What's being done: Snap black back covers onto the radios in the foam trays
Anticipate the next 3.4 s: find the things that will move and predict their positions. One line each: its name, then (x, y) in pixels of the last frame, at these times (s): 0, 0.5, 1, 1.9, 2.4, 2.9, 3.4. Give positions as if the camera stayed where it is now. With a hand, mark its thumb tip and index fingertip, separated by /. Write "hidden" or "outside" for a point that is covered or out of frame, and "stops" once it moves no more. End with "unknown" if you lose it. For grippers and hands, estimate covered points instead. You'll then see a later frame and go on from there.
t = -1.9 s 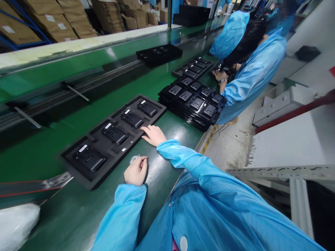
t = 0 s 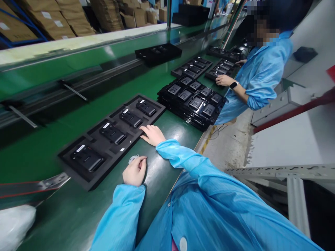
black foam tray with four radios: (114, 137) (114, 137) (114, 137) (109, 120) (110, 111) (115, 106) (162, 87)
left hand: (144, 160)/(146, 158) (144, 160)/(146, 158) (144, 160)/(146, 158) (144, 160)/(147, 158) (144, 160)/(147, 159) (142, 159)/(146, 158) (149, 157)/(149, 151)
right hand: (141, 136)/(141, 128) (141, 136)/(141, 128) (141, 136)/(141, 128) (128, 125)/(131, 116) (130, 116)/(132, 108) (134, 115)/(136, 105) (177, 146)/(177, 138)

